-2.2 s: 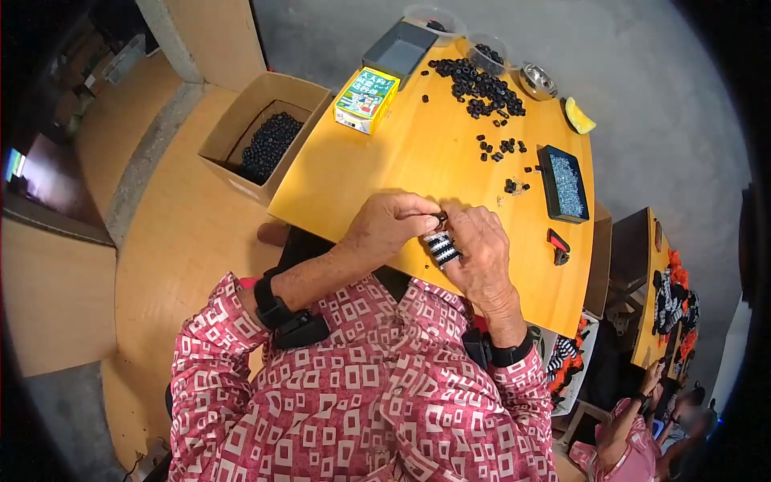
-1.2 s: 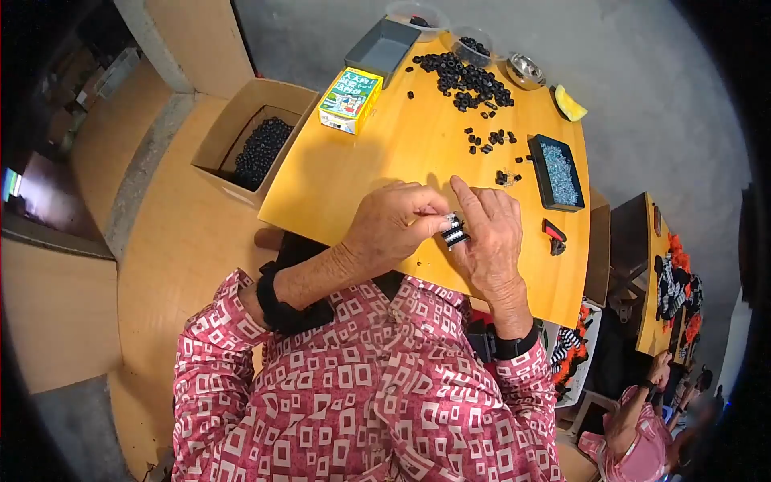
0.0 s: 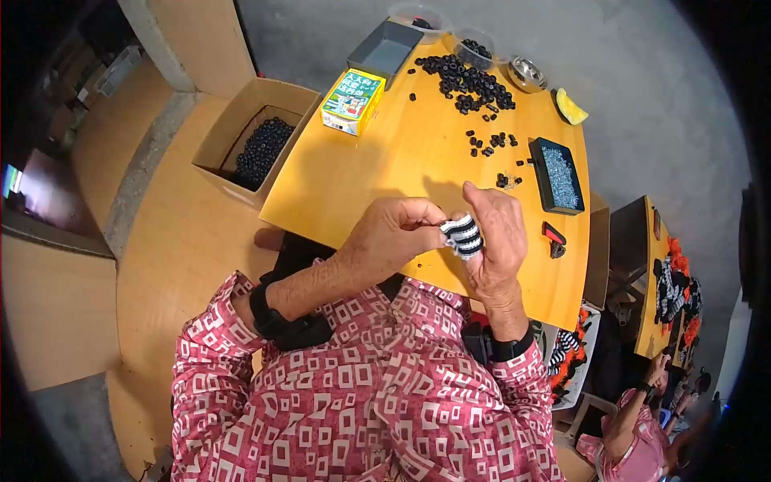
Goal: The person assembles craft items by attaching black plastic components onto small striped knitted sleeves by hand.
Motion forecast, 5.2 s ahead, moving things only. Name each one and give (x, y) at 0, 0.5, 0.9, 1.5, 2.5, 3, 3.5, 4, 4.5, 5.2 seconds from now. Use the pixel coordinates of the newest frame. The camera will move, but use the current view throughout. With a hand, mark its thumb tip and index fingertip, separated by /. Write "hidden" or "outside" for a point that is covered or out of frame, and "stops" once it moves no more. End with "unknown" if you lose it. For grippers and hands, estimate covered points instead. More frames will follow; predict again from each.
black-and-white striped knitted sleeve: (463, 236) (456, 240) (467, 233) (450, 240) (452, 237) (453, 245) (449, 255) (449, 257) (446, 265) (465, 258)
round black plastic shell: hidden (435, 211) (435, 211) hidden (436, 213) (437, 218) (437, 228) (438, 231) (437, 229) (435, 225)
left hand: (441, 236)/(443, 236) (439, 246)/(436, 247) (415, 210)/(415, 203) (431, 220)/(439, 207) (432, 217)/(437, 211) (433, 228)/(440, 212) (427, 235)/(435, 219) (428, 235)/(435, 223) stops
right hand: (453, 215)/(470, 186) (456, 232)/(463, 216) (462, 223)/(474, 199) (456, 236)/(450, 219) (445, 231)/(446, 208) (451, 239)/(449, 218) (459, 251)/(454, 227) (461, 256)/(455, 231) (458, 260)/(451, 228) (469, 250)/(469, 221)

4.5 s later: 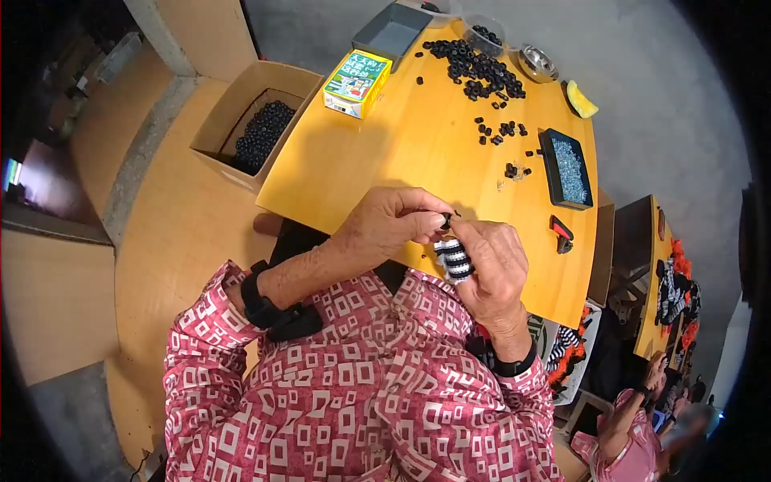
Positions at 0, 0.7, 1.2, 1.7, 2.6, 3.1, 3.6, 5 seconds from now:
black-and-white striped knitted sleeve: (453, 259) (473, 252) (458, 231) (444, 240) (476, 252) (474, 256) (472, 257) (443, 252)
round black plastic shell: (445, 221) (442, 216) (431, 204) (432, 201) (444, 218) (449, 232) (446, 234) (442, 221)
small black plastic insert: (457, 216) (457, 216) hidden hidden (464, 225) (460, 232) (454, 233) (449, 215)
left hand: (440, 220)/(448, 217) (438, 223)/(443, 217) (427, 212)/(432, 206) (430, 212)/(437, 201) (441, 229)/(450, 217) (441, 240)/(452, 230) (440, 241)/(450, 231) (437, 220)/(444, 221)
right hand: (465, 254)/(460, 220) (477, 244)/(479, 213) (461, 227)/(462, 211) (455, 235)/(448, 212) (477, 244)/(474, 219) (479, 247)/(470, 224) (474, 252)/(463, 227) (457, 242)/(458, 196)

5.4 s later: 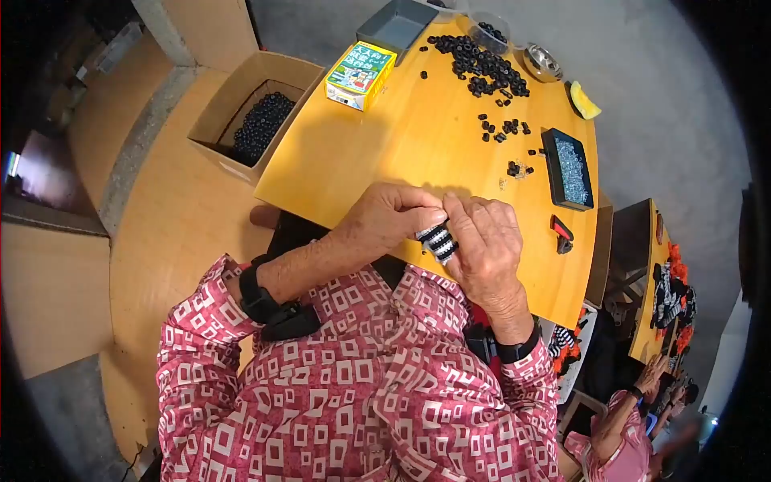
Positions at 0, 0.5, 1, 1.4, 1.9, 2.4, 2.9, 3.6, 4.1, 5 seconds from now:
black-and-white striped knitted sleeve: (438, 242) (438, 248) (443, 251) (441, 251) (439, 251) (444, 251) (442, 258) (443, 250) (444, 256) (466, 245)
round black plastic shell: (446, 216) (447, 216) (447, 226) (444, 227) (448, 219) (449, 225) (447, 233) (450, 221) stops
left hand: (438, 218)/(442, 220) (442, 218)/(444, 219) (440, 232)/(442, 234) (436, 232)/(439, 230) (442, 224)/(448, 225) (444, 231)/(444, 238) (439, 245)/(442, 244) (443, 228)/(447, 222) stops
right hand: (446, 235)/(451, 193) (451, 235)/(459, 188) (450, 240)/(458, 205) (455, 244)/(456, 221) (450, 236)/(457, 194) (450, 240)/(460, 214) (453, 249)/(459, 232) (458, 242)/(461, 205) (463, 246)/(464, 209) (469, 239)/(463, 217)

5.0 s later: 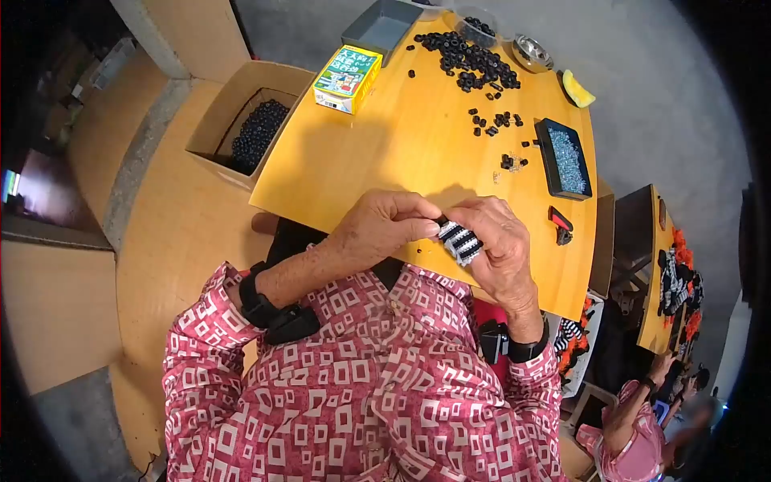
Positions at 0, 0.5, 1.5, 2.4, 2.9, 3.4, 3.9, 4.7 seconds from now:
black-and-white striped knitted sleeve: (459, 242) (437, 253) (433, 246) (436, 248) stops
left hand: (432, 229)/(440, 219) (434, 227)/(440, 220) (427, 227)/(427, 215) (430, 228)/(435, 197) (431, 231)/(433, 200) (437, 238)/(442, 199) (436, 242)/(441, 191) (435, 239)/(439, 186)
right hand: (461, 235)/(454, 213) (457, 239)/(455, 196) (446, 236)/(453, 231) (439, 240)/(451, 226) (435, 240)/(444, 215) (429, 241)/(445, 212) (431, 240)/(442, 205) (431, 237)/(441, 204)

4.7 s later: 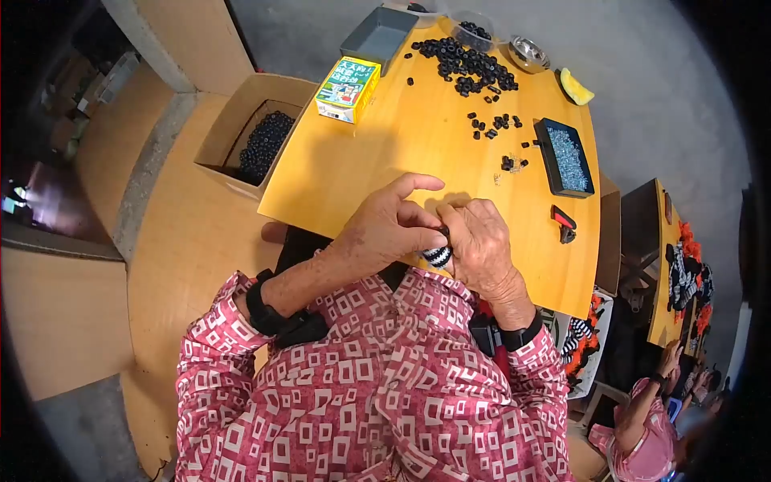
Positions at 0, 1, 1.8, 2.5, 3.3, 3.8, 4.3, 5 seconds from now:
left hand: (437, 240)/(439, 189) (437, 239)/(439, 189) (434, 235)/(436, 180) (431, 228)/(430, 176) (432, 235)/(432, 182) (436, 231)/(438, 179) (433, 235)/(435, 183) (433, 235)/(435, 189)
right hand: (433, 239)/(441, 206) (436, 237)/(436, 193) (440, 241)/(444, 207) (439, 237)/(443, 197) (441, 239)/(451, 224) (437, 238)/(453, 219) (438, 236)/(451, 220) (430, 237)/(454, 234)

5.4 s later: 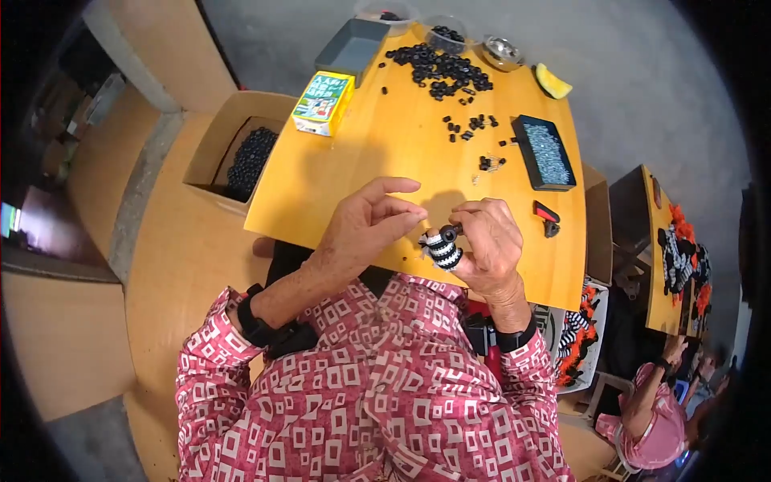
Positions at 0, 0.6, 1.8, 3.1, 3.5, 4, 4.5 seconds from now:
black-and-white striped knitted sleeve: (443, 251) (497, 253) (418, 258) (440, 234) (440, 238) (415, 249) (429, 226)
round black plastic shell: (448, 233) (501, 228) hidden (444, 208) (447, 212) hidden hidden
small black plastic insert: (457, 229) (512, 226) hidden hidden hidden hidden hidden
left hand: (413, 219)/(417, 188) (485, 240)/(496, 176) (451, 180)/(466, 183) (436, 216)/(435, 208) (437, 221)/(438, 212) (441, 183)/(447, 181) (416, 189)/(423, 202)
right hand: (439, 234)/(457, 218) (484, 223)/(516, 207) (413, 240)/(419, 217) (439, 218)/(457, 215) (435, 218)/(458, 214) (423, 234)/(427, 220) (435, 223)/(445, 213)

